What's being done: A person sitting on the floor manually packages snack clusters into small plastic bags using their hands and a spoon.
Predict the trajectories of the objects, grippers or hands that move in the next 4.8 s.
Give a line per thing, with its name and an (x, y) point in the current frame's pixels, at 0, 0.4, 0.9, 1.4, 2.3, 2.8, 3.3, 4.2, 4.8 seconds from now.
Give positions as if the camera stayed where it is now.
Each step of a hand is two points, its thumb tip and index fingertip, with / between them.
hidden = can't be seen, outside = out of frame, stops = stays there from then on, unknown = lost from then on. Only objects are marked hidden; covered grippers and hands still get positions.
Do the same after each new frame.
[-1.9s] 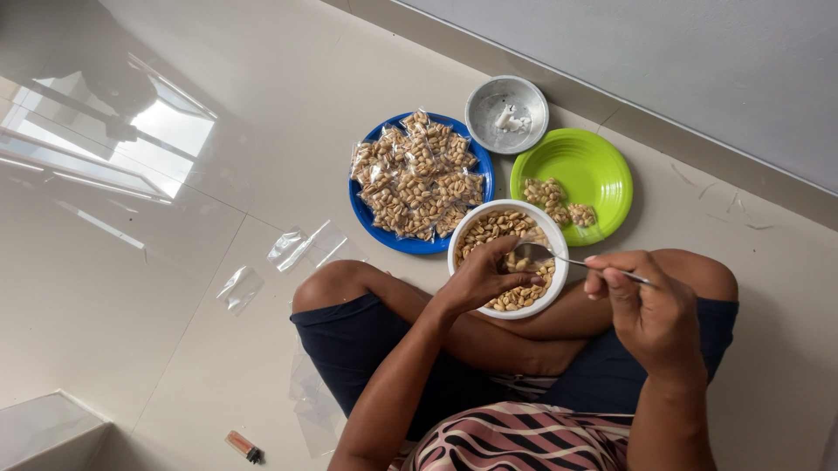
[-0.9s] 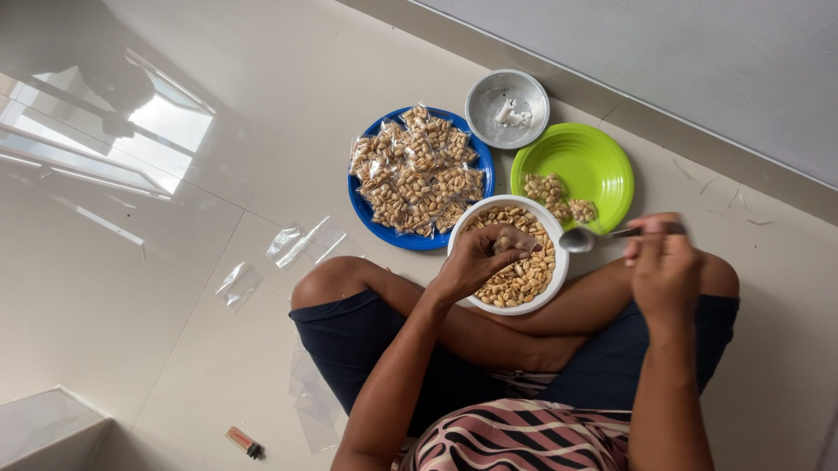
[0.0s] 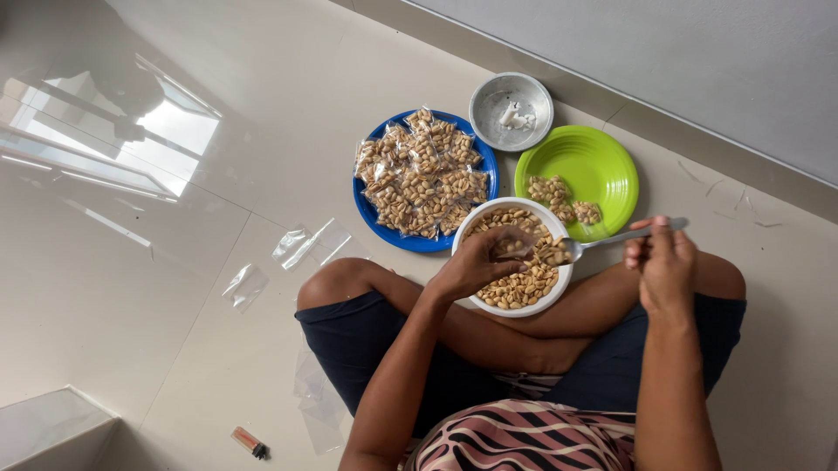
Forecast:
metal spoon: (613, 238) (644, 228) (586, 258) (608, 259) (587, 239) (645, 233) (630, 232) hidden hidden
small clear plastic bag of peanuts: (512, 246) (520, 262) (523, 260) (523, 260) (512, 238) (521, 254) (522, 246) (519, 258) (518, 258)
left hand: (522, 270)/(530, 240) (524, 287)/(530, 267) (524, 281)/(535, 258) (523, 280)/(537, 253) (523, 255)/(526, 226) (530, 277)/(537, 252) (530, 267)/(541, 233) (532, 255)/(523, 254) (533, 253)/(525, 249)
right hand: (663, 217)/(638, 228) (706, 207)/(671, 217) (609, 268)/(594, 259) (646, 259)/(626, 257) (623, 223)/(599, 231) (709, 224)/(680, 228) (690, 222)/(664, 226) (517, 274)/(506, 255) (516, 274)/(508, 273)

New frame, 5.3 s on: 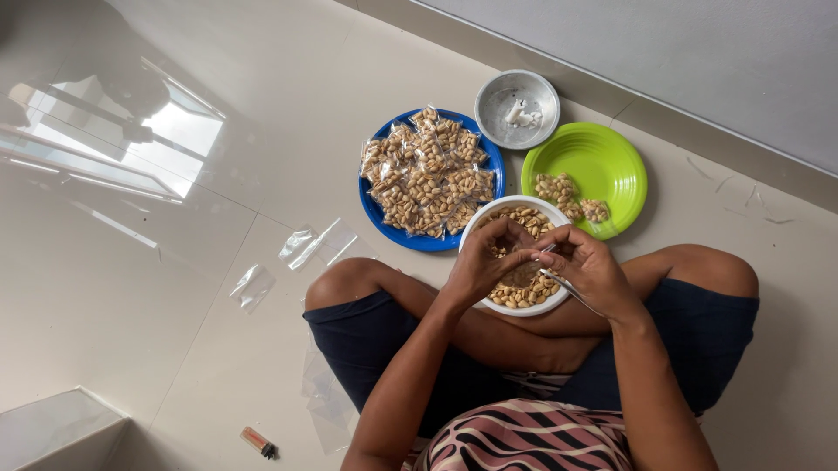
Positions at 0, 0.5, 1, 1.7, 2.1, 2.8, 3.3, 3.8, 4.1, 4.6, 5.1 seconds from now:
small clear plastic bag of peanuts: (524, 266) (529, 267) (529, 265) (537, 258) (533, 261) (527, 240) (535, 250) (533, 252) (531, 246) (530, 266) (529, 263)
left hand: (541, 260)/(532, 246) (536, 252)/(534, 244) (547, 262)/(541, 244) (540, 252)/(531, 249) (543, 251)/(531, 244) (546, 245)/(529, 216) (534, 245)/(533, 238) (532, 242)/(530, 237) (530, 241)/(525, 238) (543, 259)/(536, 252) (547, 251)/(539, 246)
right hand: (541, 260)/(538, 247) (541, 257)/(538, 248) (538, 261)/(540, 260) (528, 273)/(521, 280) (516, 280)/(506, 272) (519, 256)/(517, 228) (525, 258)/(510, 259) (522, 271)/(511, 266) (532, 267)/(527, 242) (540, 250)/(544, 246) (539, 244)/(547, 254)

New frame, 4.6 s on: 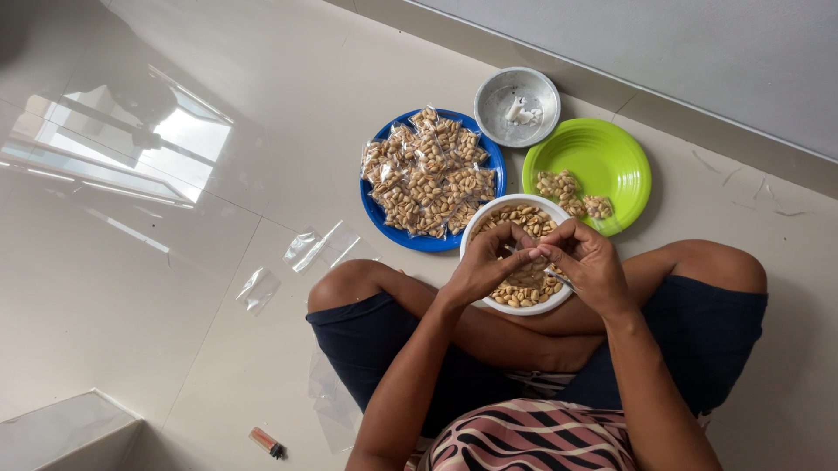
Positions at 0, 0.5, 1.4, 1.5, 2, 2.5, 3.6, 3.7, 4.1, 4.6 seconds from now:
small clear plastic bag of peanuts: (529, 266) (528, 262) (528, 259) (529, 257) (527, 253) (528, 251) (537, 252) (537, 254) (537, 234) (536, 242)
left hand: (541, 258)/(535, 251) (545, 250)/(537, 245) (530, 242)/(523, 237) (535, 248)/(528, 242) (534, 239)/(515, 231) (535, 245)/(530, 238) (542, 240)/(536, 233) (545, 244)/(537, 236) (535, 238)/(528, 235) (536, 240)/(532, 234)
right hand: (539, 249)/(543, 244) (538, 242)/(546, 253) (511, 281)/(503, 271) (512, 280)/(504, 272) (506, 274)/(519, 214) (524, 264)/(508, 239) (541, 236)/(545, 225) (542, 235)/(548, 223) (533, 240)/(525, 253) (519, 265)/(510, 260)

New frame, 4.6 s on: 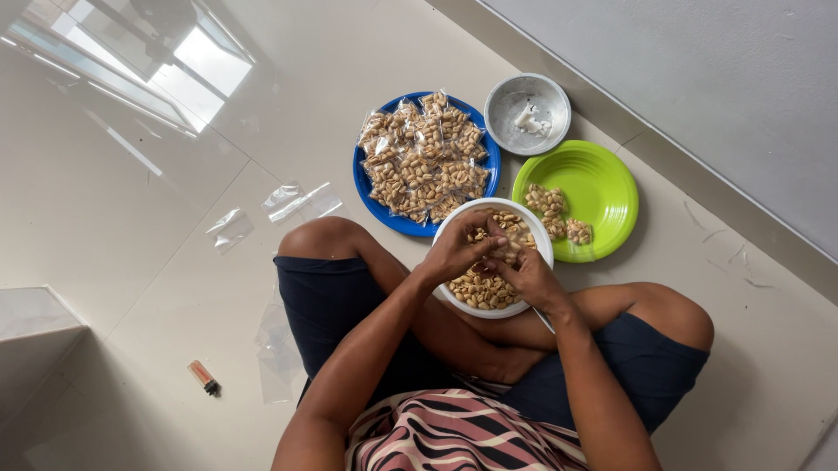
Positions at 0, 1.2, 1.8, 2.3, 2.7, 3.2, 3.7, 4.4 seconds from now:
left hand: (507, 245)/(505, 239) (505, 241)/(504, 237) (505, 240)/(502, 233) (504, 239)/(499, 212) (504, 236)/(497, 210) (503, 233)/(497, 214) (504, 236)/(497, 225) (507, 226)/(503, 221)
right hand: (485, 265)/(478, 259) (486, 259)/(473, 249) (504, 240)/(501, 236) (505, 245)/(514, 209) (496, 249)/(488, 228) (479, 261)/(474, 250) (506, 235)/(500, 236) (508, 230)/(508, 231)

